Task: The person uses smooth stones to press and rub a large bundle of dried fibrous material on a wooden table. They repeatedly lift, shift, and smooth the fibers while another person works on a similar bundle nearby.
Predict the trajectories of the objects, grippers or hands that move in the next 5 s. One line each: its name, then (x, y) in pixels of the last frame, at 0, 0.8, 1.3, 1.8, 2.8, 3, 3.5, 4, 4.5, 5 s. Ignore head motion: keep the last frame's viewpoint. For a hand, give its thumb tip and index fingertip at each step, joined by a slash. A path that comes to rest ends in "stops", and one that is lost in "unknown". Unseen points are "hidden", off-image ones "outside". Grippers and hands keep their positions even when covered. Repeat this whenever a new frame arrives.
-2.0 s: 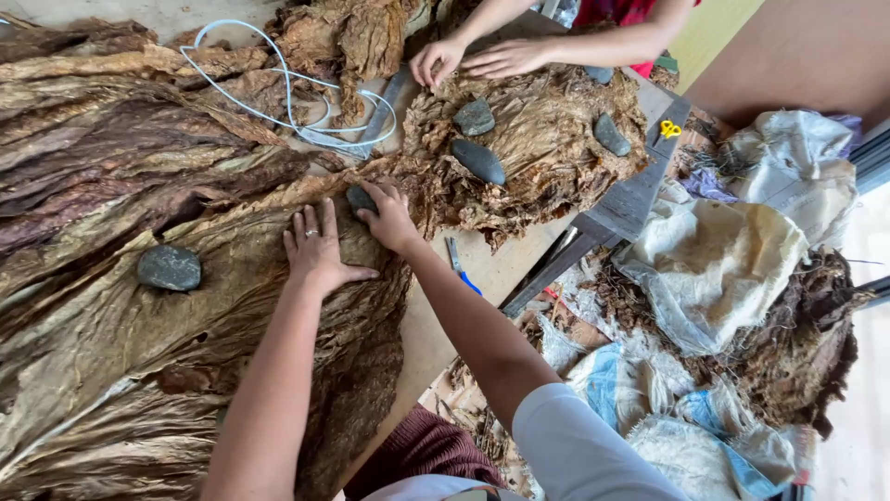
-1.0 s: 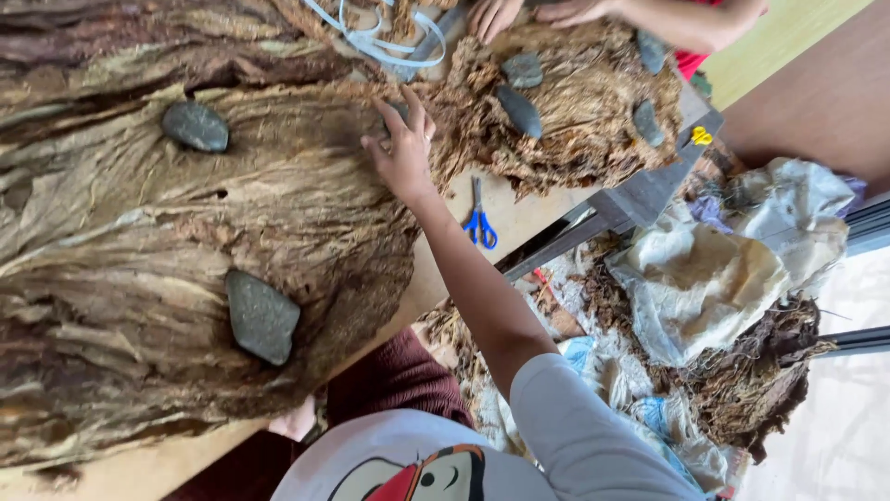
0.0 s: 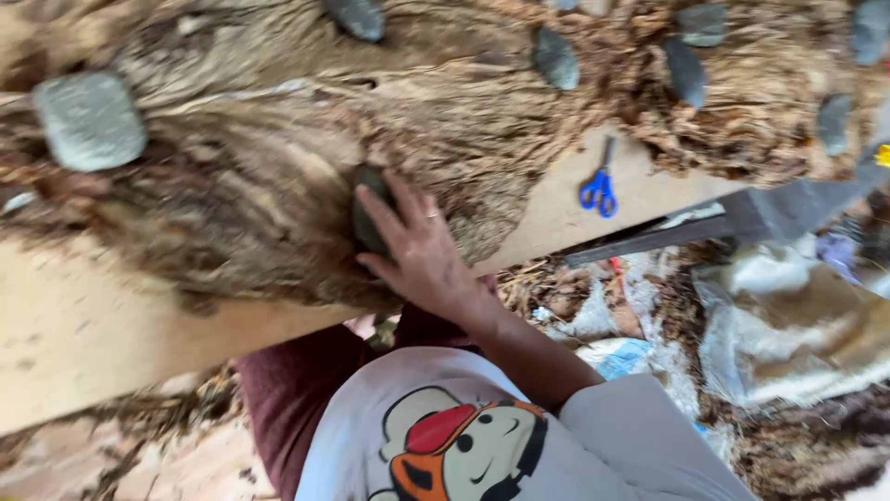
angular dark gray stone: (371, 209) (575, 150) (517, 154) (409, 192) (408, 206) (408, 206) (409, 192) (411, 191) (415, 185) (412, 179)
broad tan dried leaf: (327, 118) (335, 135) (333, 133) (351, 137) (351, 133) stops
right hand: (360, 256)/(360, 191) (613, 162)/(577, 137) (546, 163)/(528, 130) (391, 228)/(406, 165) (325, 309)/(301, 291) (310, 348)/(286, 295) (392, 235)/(394, 180) (387, 240)/(396, 178) (391, 238)/(396, 177) (390, 233)/(394, 172)

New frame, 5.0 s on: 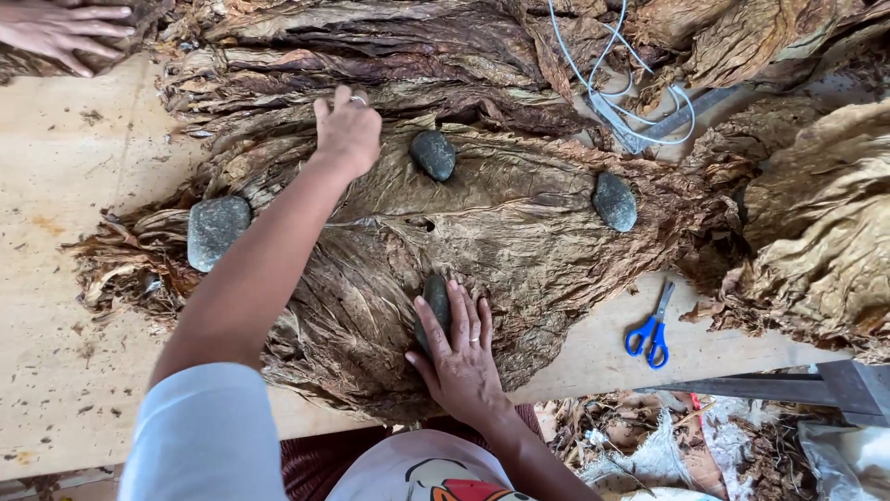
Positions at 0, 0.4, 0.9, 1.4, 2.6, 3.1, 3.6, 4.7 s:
angular dark gray stone: (434, 309) (433, 311) (441, 309) (446, 305) (452, 307) (441, 316) (432, 320) (414, 359)
long reddish-brown dried leaf: hidden hidden (409, 95) (433, 96) hidden hidden hidden (363, 139)
left hand: (370, 155)/(375, 151) (416, 176)/(397, 145) (377, 111)/(385, 116) (386, 131)/(390, 127) unknown
right hand: (408, 352)/(419, 301) (389, 382)/(419, 301) (394, 377)/(424, 301) (397, 373)/(426, 299) (403, 377)/(425, 304) (395, 378)/(420, 305) (390, 380)/(416, 304) (487, 188)/(484, 182)

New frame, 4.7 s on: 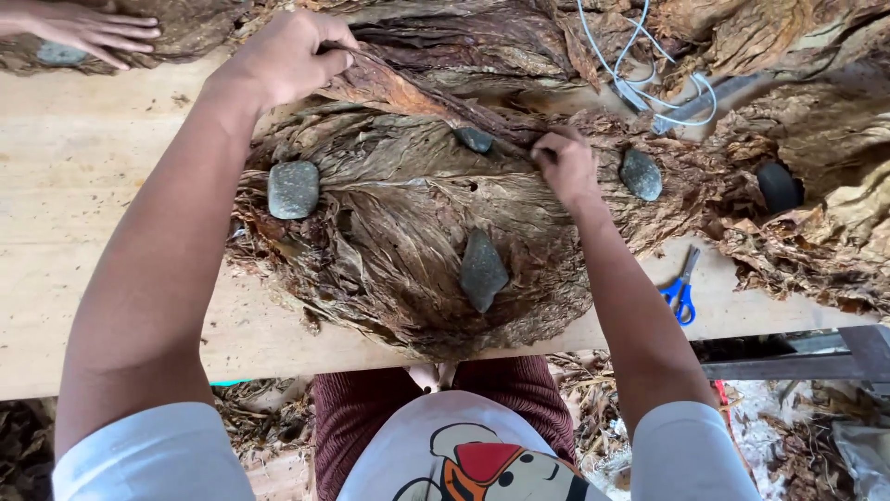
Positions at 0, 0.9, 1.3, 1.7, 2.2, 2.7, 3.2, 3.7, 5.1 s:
long reddish-brown dried leaf: (431, 103) (458, 85) (590, 111) (524, 160) (529, 177) (496, 193) (500, 173) (460, 187) (431, 217)
left hand: (346, 59)/(356, 60) (338, 108)/(324, 73) (387, 93)/(385, 110) (390, 142)/(394, 147) (467, 166)/(455, 146) (446, 127)/(441, 134) (427, 63)/(420, 76) (340, 203)/(330, 188) (280, 207)/(275, 204)
right hand: (532, 154)/(530, 149) (594, 50)/(599, 70) unknown

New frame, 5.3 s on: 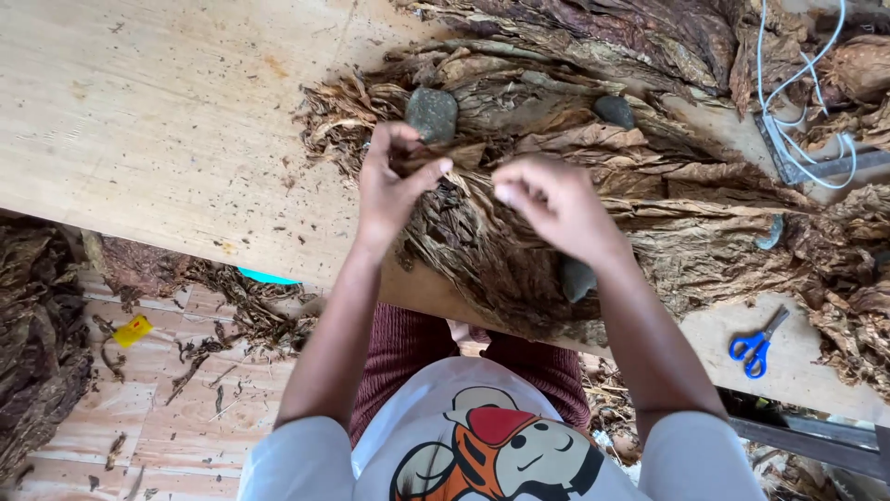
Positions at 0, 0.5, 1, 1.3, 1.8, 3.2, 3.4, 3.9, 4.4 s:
squarish light gray stone: (431, 116) (426, 114) (434, 109) (425, 118) (526, 25) (412, 120) (410, 110) stops
long reddish-brown dried leaf: (598, 188) (611, 179) (616, 179) (611, 187) (576, 162) (582, 163) (582, 167) (577, 163) (573, 168)
left hand: (448, 162)/(418, 140) (461, 169)/(445, 158) (458, 192)/(441, 167) (462, 187)/(451, 172) (440, 106)/(431, 89) (365, 127)/(371, 75) (392, 159)/(410, 142) (405, 148)/(427, 121) (422, 178)/(449, 158)
right hand: (498, 192)/(493, 188) (411, 140)/(419, 86) (427, 126)/(432, 72) (421, 124)/(414, 97) (546, 11)/outside (434, 101)/(438, 81) (479, 177)/(481, 158) (490, 162)/(487, 159) (477, 197)/(474, 191)

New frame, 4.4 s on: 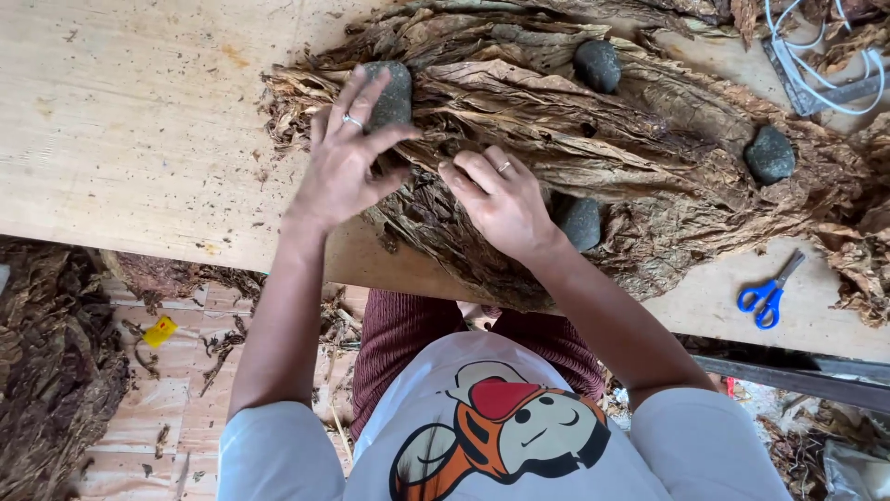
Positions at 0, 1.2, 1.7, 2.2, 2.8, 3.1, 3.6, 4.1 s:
dark oval stone: (597, 65) (597, 65) (597, 65) (598, 52) (637, 11) (648, 17) (557, 44) (571, 40)
long reddish-brown dried leaf: (549, 132) (528, 137) (540, 119) (541, 127) (548, 130) (544, 129) (538, 140) (528, 130)
left hand: (395, 160)/(417, 136) (481, 52)/(488, 32) (516, 4)/(514, 5) (530, 16)/(528, 15) (580, 9)/(559, 23) (547, 36)/(542, 35) (550, 4)/(547, 6) (455, 45)/(447, 44)
right hand: (450, 175)/(446, 169) (567, 57)/(560, 46) (601, 62)/(616, 59) (582, 68)/(612, 40) (630, 20)/outside (644, 7)/outside (548, 58)/(573, 29) (562, 55)/(585, 27)

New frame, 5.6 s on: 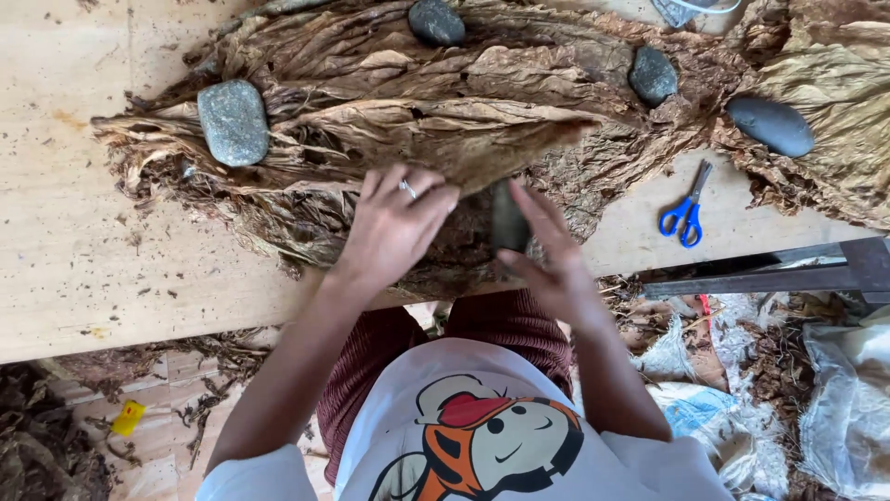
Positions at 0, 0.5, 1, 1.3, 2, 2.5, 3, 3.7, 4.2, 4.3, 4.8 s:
angular dark gray stone: (508, 218) (473, 167) (443, 202) (473, 201) stops
long reddish-brown dried leaf: (438, 118) (412, 154) (445, 123) (448, 128) (457, 113) (447, 116) (463, 106) (459, 76) (458, 73) (457, 70) (454, 78)
left hand: (441, 201)/(452, 199) (421, 254)/(437, 250) (439, 277)/(435, 266) (489, 266)/(493, 251) (546, 234)/(544, 230) (600, 165)/(585, 120) (712, 115)/(679, 121) (763, 4)/(743, 20) (779, 3)/outside (773, 6)/outside (763, 20)/outside
right hand: (501, 255)/(514, 182) (470, 189)/(488, 124) (427, 237)/(439, 182) (568, 200)/(563, 177) (606, 160)/(615, 147) (605, 205)/(634, 177) (636, 172)/(687, 132) (679, 146)/(713, 135) (780, 56)/(766, 74) (777, 61)/(768, 71) (781, 94)/(763, 82)

